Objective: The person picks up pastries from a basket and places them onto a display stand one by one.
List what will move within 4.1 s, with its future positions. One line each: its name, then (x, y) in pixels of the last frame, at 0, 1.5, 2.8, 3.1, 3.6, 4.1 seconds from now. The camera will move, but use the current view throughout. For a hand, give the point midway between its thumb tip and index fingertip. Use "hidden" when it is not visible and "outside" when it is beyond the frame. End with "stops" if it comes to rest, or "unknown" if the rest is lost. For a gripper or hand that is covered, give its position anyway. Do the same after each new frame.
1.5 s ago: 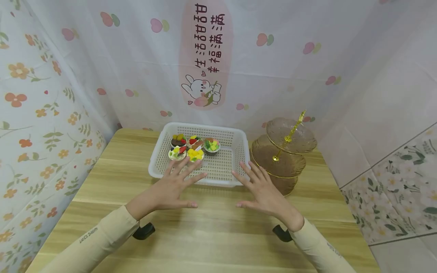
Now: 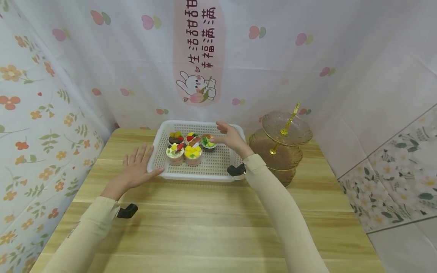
cupcake with yellow fruit cubes and green leaves: (209, 142) (209, 142) (210, 141) (210, 140) (210, 140) (210, 126)
right hand: (215, 131) (215, 141) (213, 142) (213, 141) (214, 140) (214, 127)

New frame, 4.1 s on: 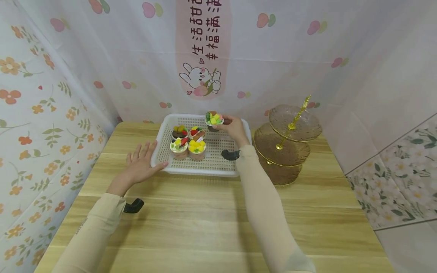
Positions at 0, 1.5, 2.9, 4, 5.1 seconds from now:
cupcake with yellow fruit cubes and green leaves: (214, 121) (228, 110) (299, 119) (298, 125) (295, 127)
right hand: (218, 121) (234, 112) (306, 122) (306, 128) (304, 129)

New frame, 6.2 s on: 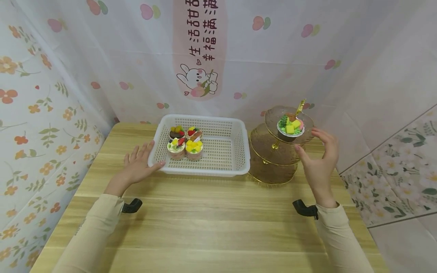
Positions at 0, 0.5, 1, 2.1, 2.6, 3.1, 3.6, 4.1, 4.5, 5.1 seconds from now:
right hand: (306, 137) (252, 159) (224, 138) (205, 125) (203, 131) (202, 134) (201, 134) (202, 135) (203, 135) (207, 134)

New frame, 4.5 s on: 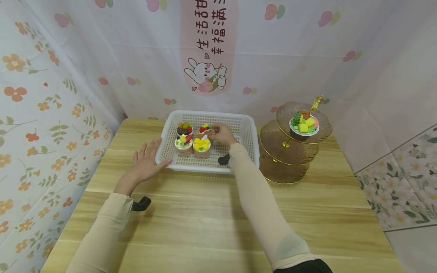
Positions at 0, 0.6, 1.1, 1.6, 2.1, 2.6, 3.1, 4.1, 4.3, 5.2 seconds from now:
cream pastry with strawberry and brown wafer: (206, 131) (211, 130) (211, 122) (217, 121) (231, 130) (258, 141) (276, 146) (277, 142) stops
right hand: (211, 131) (215, 130) (216, 123) (223, 122) (238, 133) (264, 145) (283, 151) stops

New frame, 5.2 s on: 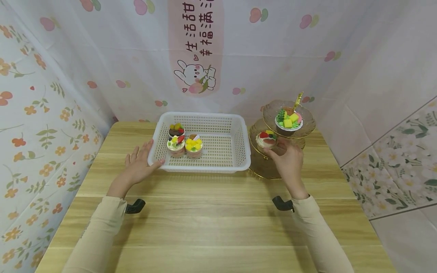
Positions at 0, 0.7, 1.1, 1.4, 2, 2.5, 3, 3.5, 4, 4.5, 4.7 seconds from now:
right hand: (273, 145) (246, 143) (212, 121) (197, 114) (188, 116) (195, 125) (188, 129) (184, 129) (181, 130) stops

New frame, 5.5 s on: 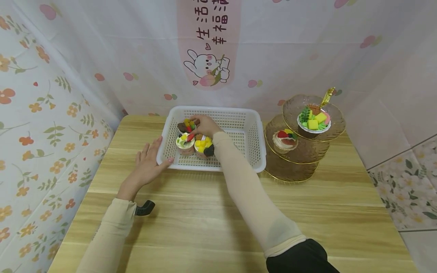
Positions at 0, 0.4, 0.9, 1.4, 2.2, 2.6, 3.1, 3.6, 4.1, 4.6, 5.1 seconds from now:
chocolate cupcake with mixed fruit: (187, 127) (186, 127) (187, 127) (189, 124) (194, 112) (194, 114) (204, 124) (227, 138) (262, 152) (295, 158) (313, 151)
right hand: (191, 127) (191, 127) (190, 127) (191, 124) (196, 111) (198, 113) (211, 127) (236, 142) (271, 156) (303, 163) (321, 158)

